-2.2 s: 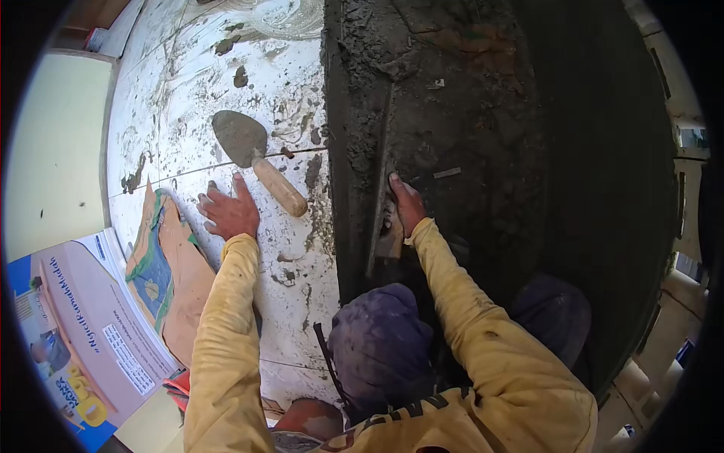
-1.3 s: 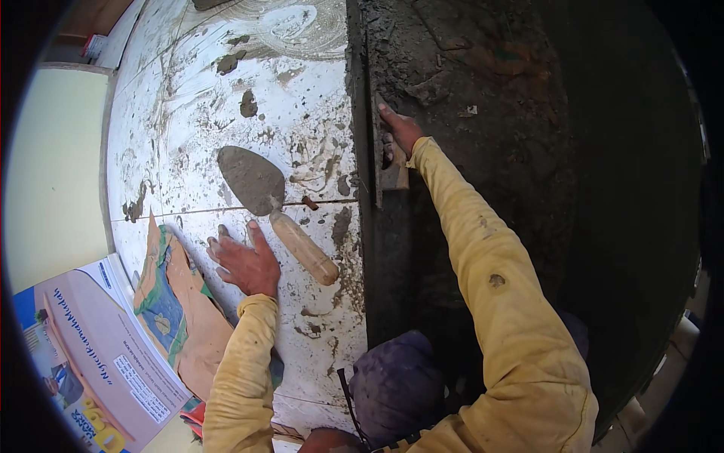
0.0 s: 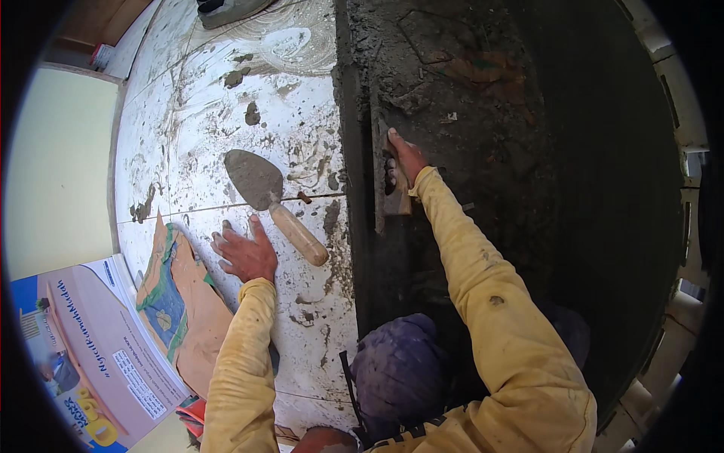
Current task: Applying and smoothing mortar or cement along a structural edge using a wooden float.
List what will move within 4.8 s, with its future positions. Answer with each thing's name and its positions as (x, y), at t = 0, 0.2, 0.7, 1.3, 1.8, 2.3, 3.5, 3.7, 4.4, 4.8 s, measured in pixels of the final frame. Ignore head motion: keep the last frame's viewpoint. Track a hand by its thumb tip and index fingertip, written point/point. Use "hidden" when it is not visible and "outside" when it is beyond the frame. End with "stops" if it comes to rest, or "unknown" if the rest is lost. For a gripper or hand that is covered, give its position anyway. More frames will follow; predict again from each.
wooden plastering float: (382, 159) (378, 114) (372, 175) (386, 190) (370, 161) (371, 121) (354, 133) (372, 141) (353, 83) (354, 78)
right hand: (392, 130)/(385, 148) (380, 80)/(377, 98) (373, 146)/(374, 169) (398, 159)/(389, 181) (374, 133)/(367, 152) (373, 98)/(365, 114) (349, 103)/(355, 125) (378, 114)/(378, 136) (357, 50)/(354, 73) (356, 48)/(356, 72)

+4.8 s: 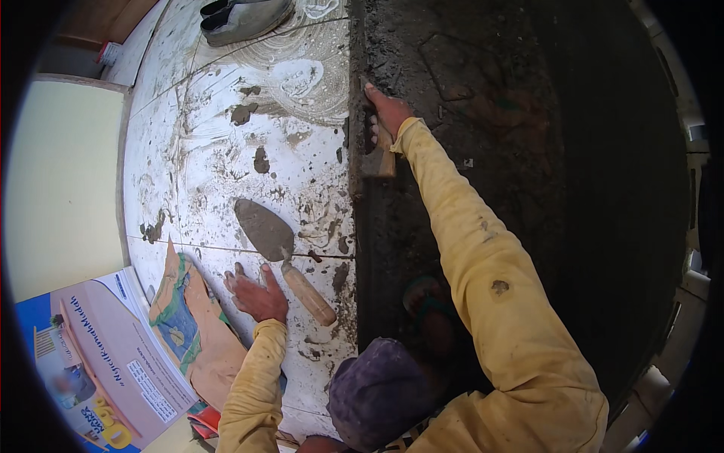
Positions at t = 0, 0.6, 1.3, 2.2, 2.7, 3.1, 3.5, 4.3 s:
wooden plastering float: (364, 119) (371, 113) (363, 170) (418, 129) (420, 116) (420, 116) (421, 129) (375, 139)
right hand: (368, 87)/(367, 112) (371, 86)/(370, 104) (363, 141)/(366, 162) (412, 143)/(429, 139) (363, 107)/(356, 97) (362, 110)/(364, 98) (423, 161)/(447, 148) (385, 123)/(378, 132)

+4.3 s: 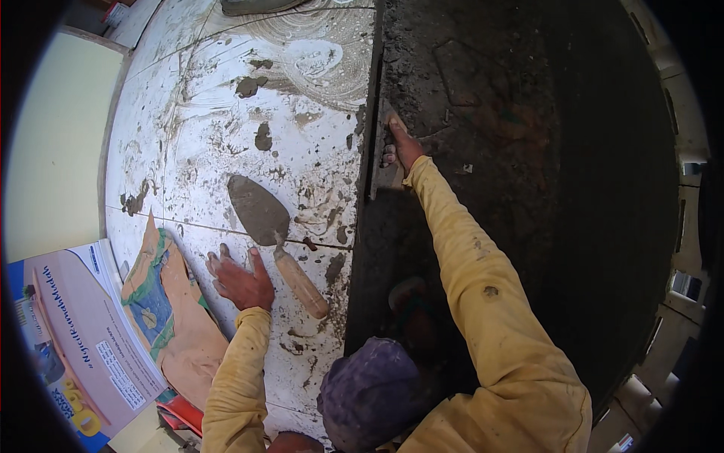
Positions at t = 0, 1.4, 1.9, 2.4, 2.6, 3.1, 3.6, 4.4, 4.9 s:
wooden plastering float: (381, 134) (368, 192) (377, 216) (383, 145) (378, 159) (369, 230) (391, 234) (384, 108) (380, 246)
right hand: (393, 119)/(384, 128) (372, 168)/(370, 182) (394, 200)/(383, 204) (391, 129)/(384, 140) (385, 140)/(381, 149) (371, 223)/(366, 224) (401, 227)/(393, 225) (390, 91)/(384, 109) (394, 233)/(387, 244)

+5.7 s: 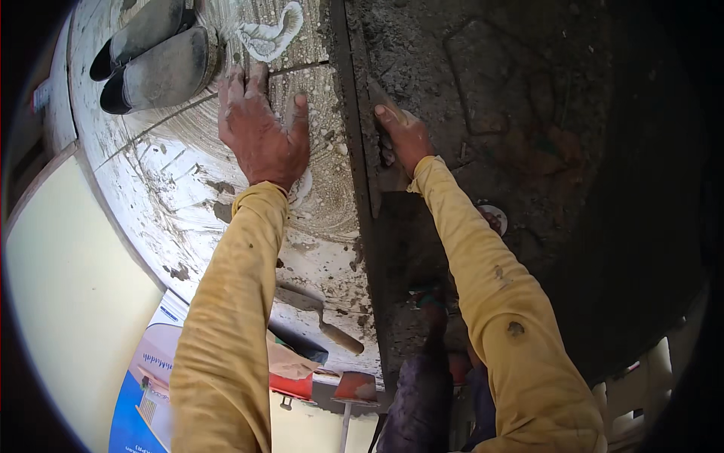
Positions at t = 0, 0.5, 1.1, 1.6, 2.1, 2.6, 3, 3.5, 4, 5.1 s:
wooden plastering float: (374, 127) (370, 214) (381, 221) (371, 268) (398, 230) (363, 96) (393, 247) (391, 123) (371, 84) (361, 81)
right hand: (383, 112)/(380, 136) (364, 195)/(374, 190) (386, 208)/(389, 216) (368, 258)/(378, 254) (405, 225)/(404, 231) (368, 75)/(371, 96) (401, 238)/(402, 247) (408, 98)/(395, 113) (380, 61)/(374, 82) (374, 49)/(371, 80)

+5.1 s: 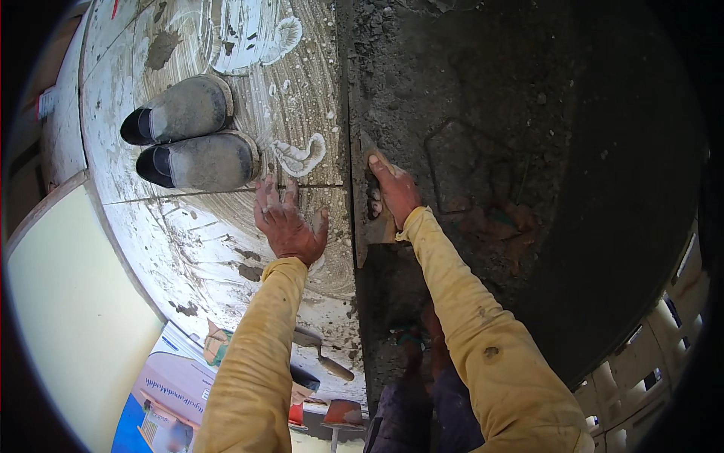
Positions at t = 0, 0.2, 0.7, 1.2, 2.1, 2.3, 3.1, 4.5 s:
wooden plastering float: (364, 179) (362, 152) (363, 153) (368, 199) (378, 233) (398, 109) (417, 107) (369, 165)
right hand: (377, 156)/(372, 174) (369, 127)/(367, 148) (366, 129)/(367, 151) (376, 178)/(370, 191) (388, 212)/(387, 229) (406, 110)/(411, 128) (427, 133)/(438, 133) (385, 150)/(380, 162)

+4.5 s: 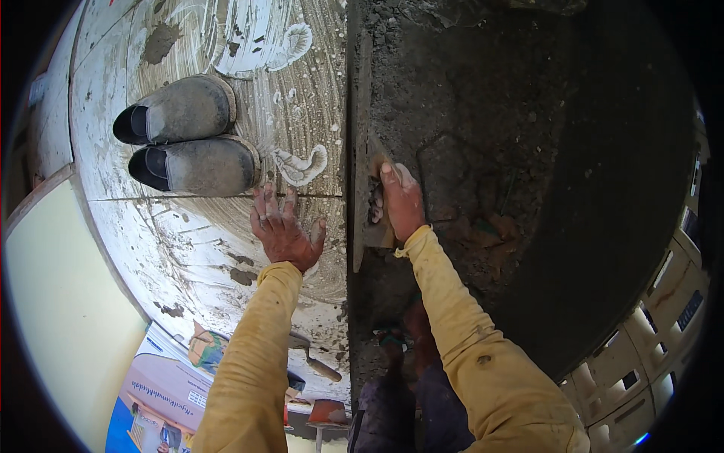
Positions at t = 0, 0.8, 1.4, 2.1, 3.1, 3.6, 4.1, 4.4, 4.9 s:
wooden plastering float: (366, 176) (361, 253) (366, 333) (371, 199) (356, 286) (355, 343) (345, 319) (350, 302) (351, 272)
right hand: (384, 163)/(377, 173) (373, 225)/(364, 232) (376, 314)/(364, 325) (391, 156)/(376, 178) (367, 261)/(357, 280) (365, 319)/(353, 328) (356, 291)/(347, 305) (358, 274)/(354, 286) (369, 219)/(364, 238)

